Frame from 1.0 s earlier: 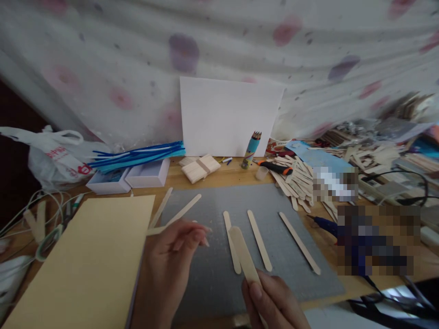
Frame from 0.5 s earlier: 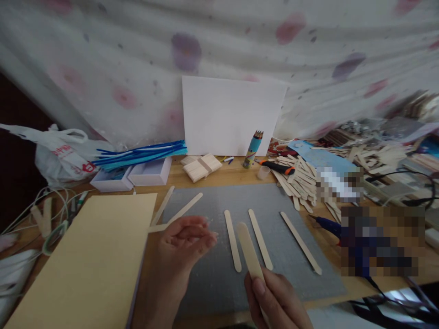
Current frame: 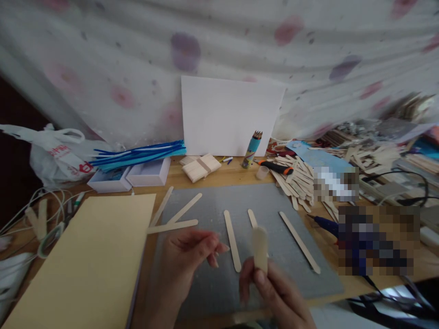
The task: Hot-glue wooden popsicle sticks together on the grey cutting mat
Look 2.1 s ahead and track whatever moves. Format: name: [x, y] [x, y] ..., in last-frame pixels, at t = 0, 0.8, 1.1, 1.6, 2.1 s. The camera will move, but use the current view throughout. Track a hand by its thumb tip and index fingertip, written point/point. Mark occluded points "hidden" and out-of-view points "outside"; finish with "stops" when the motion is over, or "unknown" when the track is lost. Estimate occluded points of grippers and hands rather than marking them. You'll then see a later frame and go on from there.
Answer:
wide wooden popsicle stick: [261, 260] [244, 249] [240, 245] [233, 250] [227, 264]
left hand: [220, 234]/[216, 239] [204, 238]/[195, 245] [197, 241]/[190, 232] unknown
right hand: [257, 269]/[243, 290] [232, 260]/[227, 265] [242, 245]/[226, 257] [236, 254]/[222, 270] [233, 276]/[215, 286]

